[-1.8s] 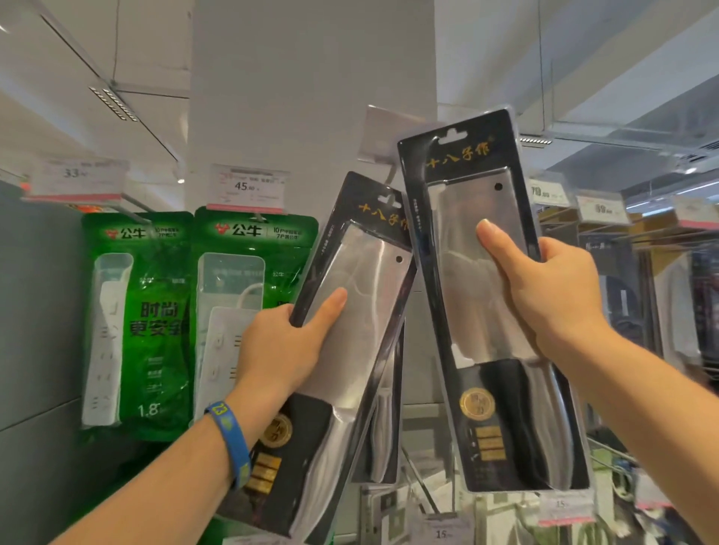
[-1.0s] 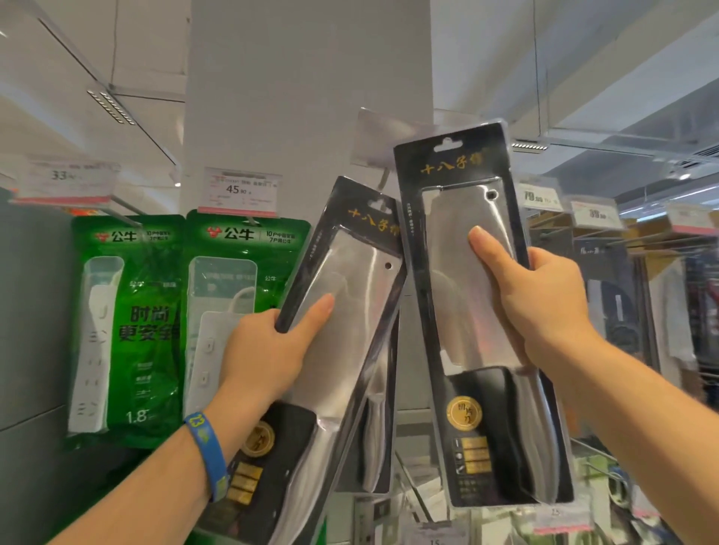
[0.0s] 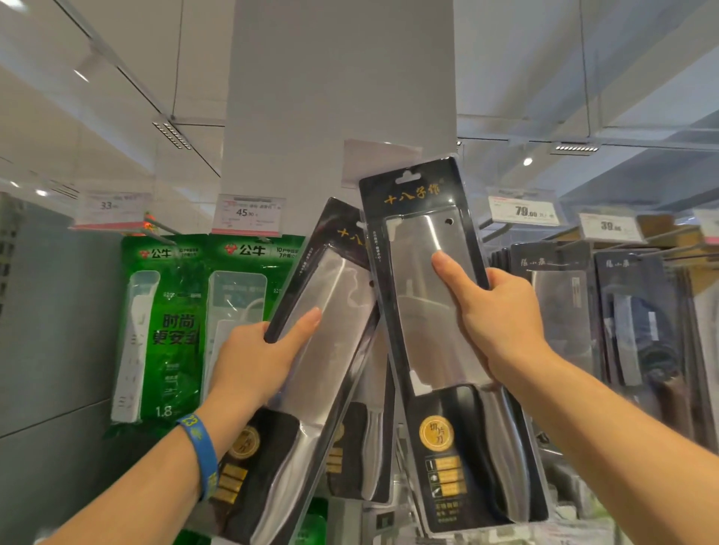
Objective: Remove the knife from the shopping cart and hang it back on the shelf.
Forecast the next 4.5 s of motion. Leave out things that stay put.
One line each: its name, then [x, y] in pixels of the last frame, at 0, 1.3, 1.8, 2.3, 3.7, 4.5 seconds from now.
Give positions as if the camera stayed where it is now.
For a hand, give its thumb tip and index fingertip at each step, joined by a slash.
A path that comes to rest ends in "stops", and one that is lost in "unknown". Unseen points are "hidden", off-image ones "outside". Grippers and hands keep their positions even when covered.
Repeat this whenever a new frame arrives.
packaged steel-handled cleaver: [303, 376] [317, 378] [315, 386] [363, 371] [321, 403] [321, 403]
packaged steel-handled cleaver: [449, 346] [478, 347] [474, 357] [484, 376] [381, 394] [383, 393]
clear price tag holder marked 89: [380, 161] [380, 161] [380, 161] [380, 161] [385, 185] [385, 189]
left hand: [316, 313]/[287, 361] [326, 312]/[310, 346] [327, 315]/[307, 349] [358, 323]/[332, 344] [374, 187]/[372, 188] [377, 191]/[375, 179]
right hand: [437, 253]/[456, 290] [466, 245]/[486, 266] [458, 253]/[477, 278] [463, 260]/[487, 285] [384, 300]/[408, 334] [392, 293]/[403, 334]

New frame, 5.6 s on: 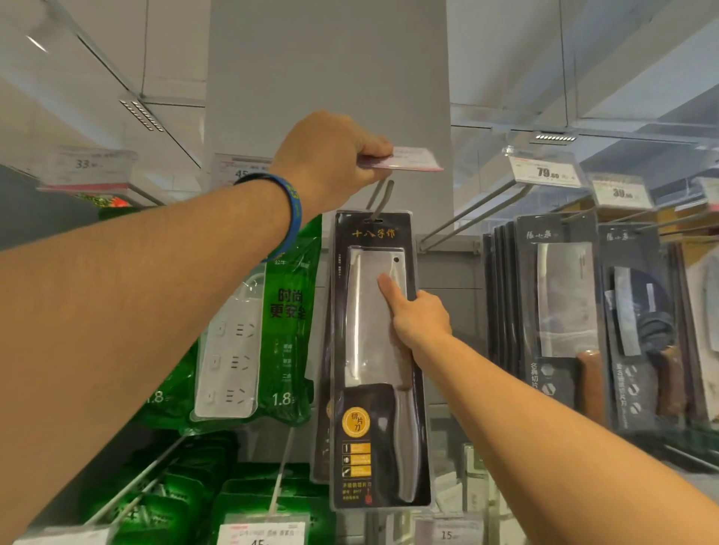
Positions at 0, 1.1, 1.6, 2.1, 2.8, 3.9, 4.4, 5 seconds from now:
left hand: [386, 160]/[389, 135] [386, 448]/[402, 450] outside unknown
right hand: [382, 270]/[406, 292] [449, 476]/[450, 491] unknown

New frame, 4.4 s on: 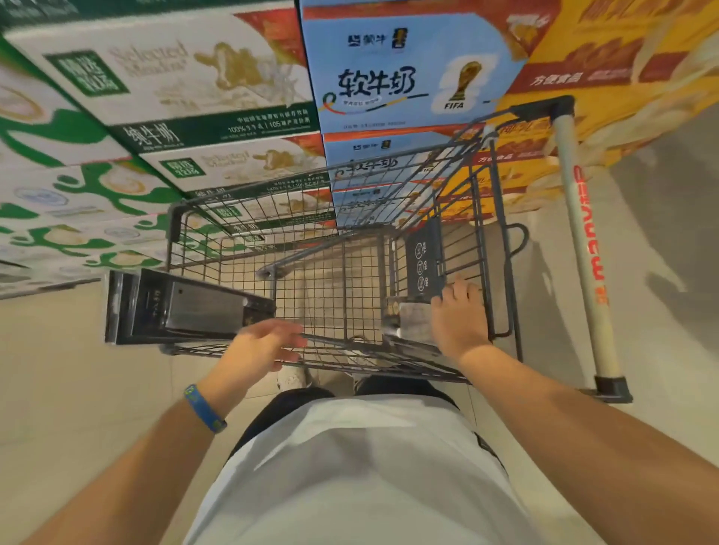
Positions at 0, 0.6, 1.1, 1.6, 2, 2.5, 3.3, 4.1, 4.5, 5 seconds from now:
packaged steel-handled cleaver: [425, 324] [416, 335] [331, 265] [273, 261] [251, 254] [263, 266] [286, 269] [221, 226] [254, 224] [471, 187]
packaged black-handled cleaver with gold characters: [204, 309] [204, 309] [204, 309] [204, 309] [204, 309] [208, 307] [225, 310] [166, 178] [203, 187] [312, 173]
left hand: [288, 323]/[302, 327] [285, 316]/[299, 321] [284, 303]/[270, 277] [281, 264]/[280, 259] [237, 244]/[244, 237] [145, 328]/[131, 322] [188, 317]/[182, 324] outside/[9, 29] [110, 103]/[184, 153] [263, 62]/[256, 135]
right hand: [444, 320]/[448, 301] [437, 350]/[435, 343] [354, 261]/[360, 270] [265, 216]/[281, 190] [261, 248]/[286, 243] [277, 255]/[280, 256] [300, 265]/[299, 263] [229, 178]/[228, 188] [258, 160]/[259, 178] [564, 96]/[519, 163]

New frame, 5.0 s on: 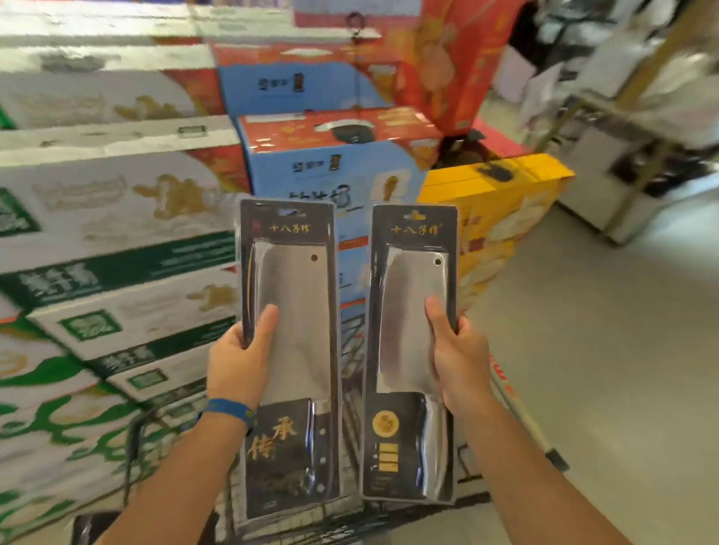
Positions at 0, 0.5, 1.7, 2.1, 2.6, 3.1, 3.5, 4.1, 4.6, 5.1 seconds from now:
packaged steel-handled cleaver: [411, 351] outside hidden hidden hidden hidden hidden hidden hidden hidden
packaged black-handled cleaver with gold characters: [290, 357] [569, 395] hidden hidden hidden hidden hidden hidden hidden hidden
left hand: [282, 312]/[271, 349] [610, 340]/[551, 364] unknown
right hand: [439, 300]/[431, 329] outside unknown

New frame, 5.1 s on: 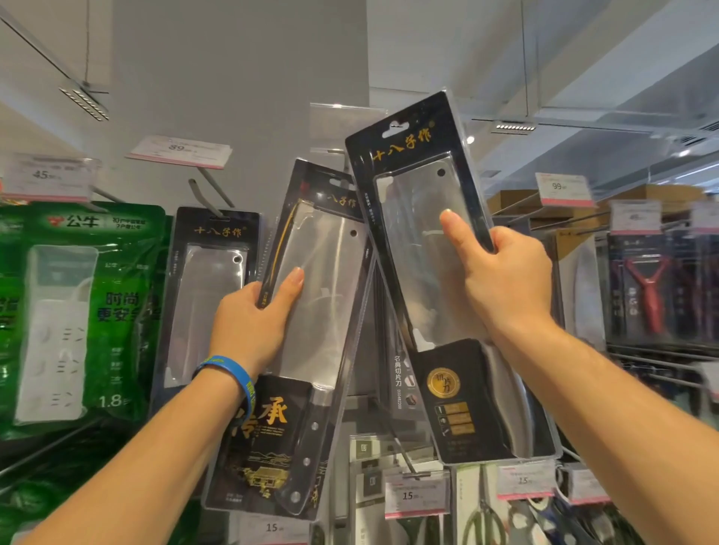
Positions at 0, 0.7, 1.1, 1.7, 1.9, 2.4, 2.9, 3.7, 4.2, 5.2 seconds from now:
packaged steel-handled cleaver: [449, 283] [441, 277] [455, 282] [457, 282] [464, 284] [461, 287] [459, 292] [457, 289] [453, 289] [470, 322]
packaged black-handled cleaver with gold characters: [298, 337] [289, 336] [290, 340] [296, 339] [299, 339] [302, 337] [302, 332] [283, 334] [271, 352] [331, 331]
left hand: [297, 270]/[276, 312] [299, 261]/[282, 298] [284, 267]/[275, 308] [301, 270]/[288, 305] [291, 269]/[281, 311] [296, 268]/[283, 313] [304, 258]/[290, 300] [298, 234]/[288, 270] [295, 253]/[271, 285] [321, 273]/[306, 313]
right hand: [450, 212]/[463, 260] [439, 194]/[460, 252] [455, 200]/[481, 259] [458, 199]/[490, 257] [468, 201]/[506, 259] [461, 205]/[499, 260] [461, 208]/[499, 264] [466, 202]/[484, 265] [456, 202]/[490, 269] [477, 231]/[495, 290]

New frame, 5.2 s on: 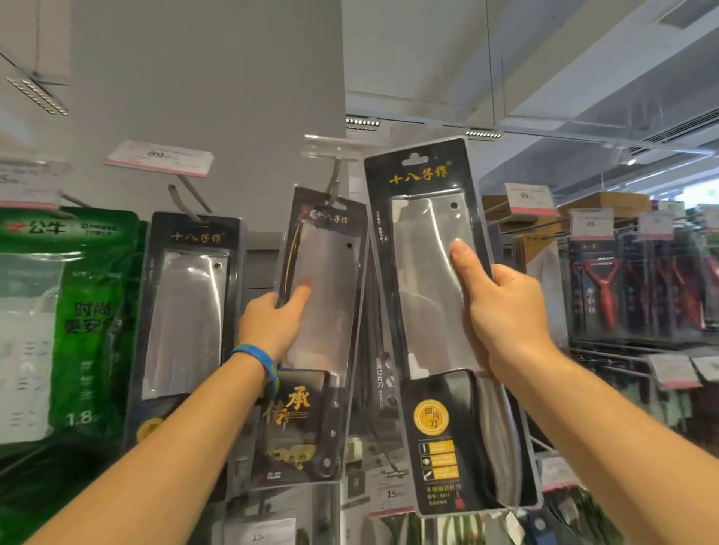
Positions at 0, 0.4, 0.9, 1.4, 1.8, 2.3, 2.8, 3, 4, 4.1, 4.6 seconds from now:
packaged steel-handled cleaver: [449, 326] [429, 356] [421, 368] [409, 376] [403, 385] [395, 405] [389, 404] [389, 403] [218, 412] [204, 421] [138, 380]
packaged black-handled cleaver with gold characters: [315, 337] [325, 347] [321, 353] [325, 338] [324, 341] [310, 333] [307, 325] stops
clear price tag holder marked 89: [161, 158] [161, 158] [161, 158] [161, 158] [161, 158] [161, 158] [161, 158] [161, 158] [161, 158] [161, 158] [157, 138]
left hand: [304, 280]/[289, 320] [313, 216]/[310, 231] [319, 199]/[317, 206] [319, 209]/[317, 216] [317, 214]/[314, 227] [314, 201]/[290, 198] [323, 197]/[331, 197] [310, 184]/[315, 174] [201, 323]/[210, 318] [184, 332]/[190, 327] [124, 288]/[138, 295]
right hand: [455, 241]/[470, 295] [435, 270]/[447, 322] [433, 286]/[444, 339] [423, 311]/[436, 357] [418, 327]/[438, 372] [413, 353]/[435, 404] [410, 366]/[425, 408] [410, 362]/[422, 410] [244, 334]/[255, 388] [226, 339]/[236, 383] [176, 179]/[167, 132]

